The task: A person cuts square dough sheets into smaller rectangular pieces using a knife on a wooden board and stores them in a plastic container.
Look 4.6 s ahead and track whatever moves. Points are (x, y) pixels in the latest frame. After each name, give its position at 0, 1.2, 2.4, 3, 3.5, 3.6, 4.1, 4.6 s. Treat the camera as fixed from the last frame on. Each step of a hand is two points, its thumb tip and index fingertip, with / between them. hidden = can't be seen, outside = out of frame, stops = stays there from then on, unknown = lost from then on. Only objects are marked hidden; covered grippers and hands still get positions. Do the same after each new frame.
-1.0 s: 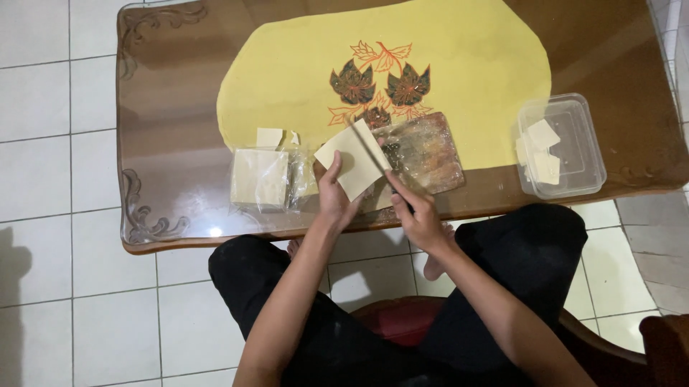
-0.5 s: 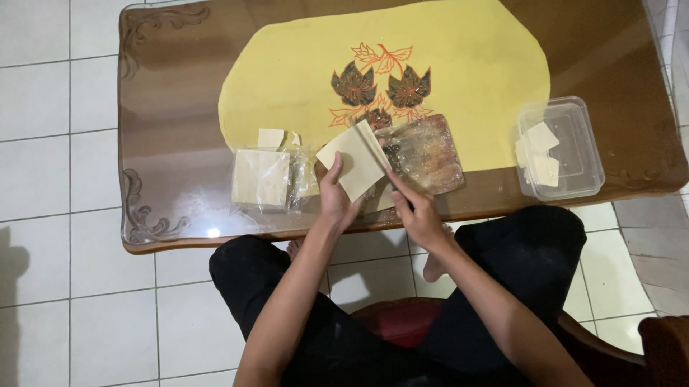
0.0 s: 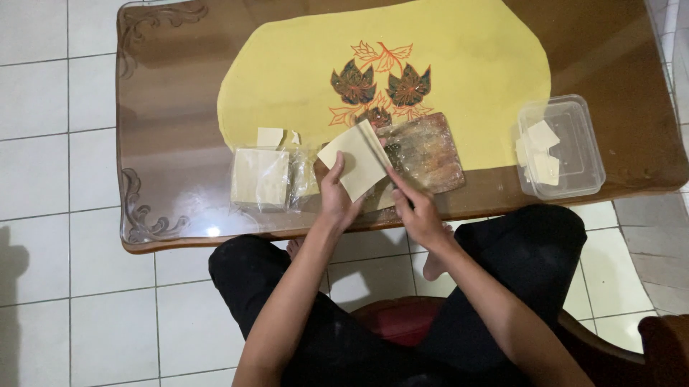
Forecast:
square pale dough sheet: (355, 160) (355, 160) (357, 162) (357, 162) (354, 161) (354, 161) (358, 162) (370, 167)
black-handled knife: (383, 166) (380, 166) (391, 164) (393, 165) (392, 165) (379, 169) (404, 159) (412, 150)
left hand: (343, 147)/(351, 148) (340, 153)/(359, 154) (344, 150)/(363, 151) (343, 152)/(361, 152) (345, 153)/(336, 156) (346, 154)/(338, 156) (340, 149)/(356, 146) (364, 155)/(377, 154)
right hand: (397, 192)/(388, 171) (395, 191)/(383, 172) (401, 188)/(393, 166) (402, 188)/(394, 167) (401, 188)/(393, 165) (391, 195)/(380, 173) (406, 183)/(404, 158) (392, 189)/(415, 155)

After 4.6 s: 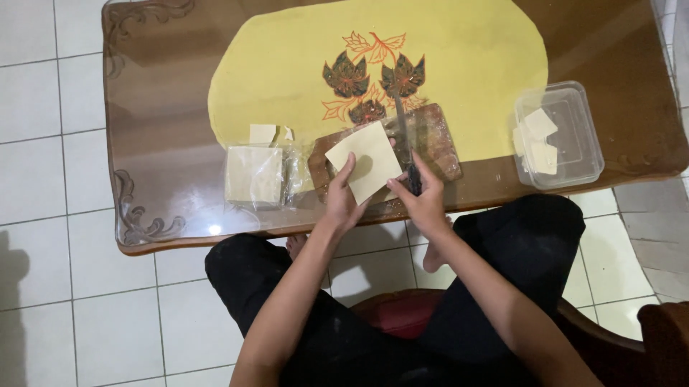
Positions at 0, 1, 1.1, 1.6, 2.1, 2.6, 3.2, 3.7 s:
square pale dough sheet: (364, 161) (369, 163) (353, 156) (338, 148) (347, 150) (343, 151) (380, 156) (382, 159)
black-handled knife: (407, 142) (433, 120) (410, 142) (373, 156) (364, 167) (360, 168) (432, 118) (395, 164)
left hand: (358, 149)/(371, 148) (364, 162)/(372, 155) (347, 158)/(350, 147) (337, 169)/(338, 152) (342, 175)/(345, 159) (345, 169)/(346, 152) (376, 167)/(380, 153) (368, 141)/(400, 136)
right hand: (387, 183)/(410, 148) (415, 165)/(435, 138) (420, 173)/(418, 149) (389, 188)/(379, 166) (382, 199)/(370, 176) (379, 200)/(368, 180) (407, 165)/(437, 136) (380, 191)/(393, 163)

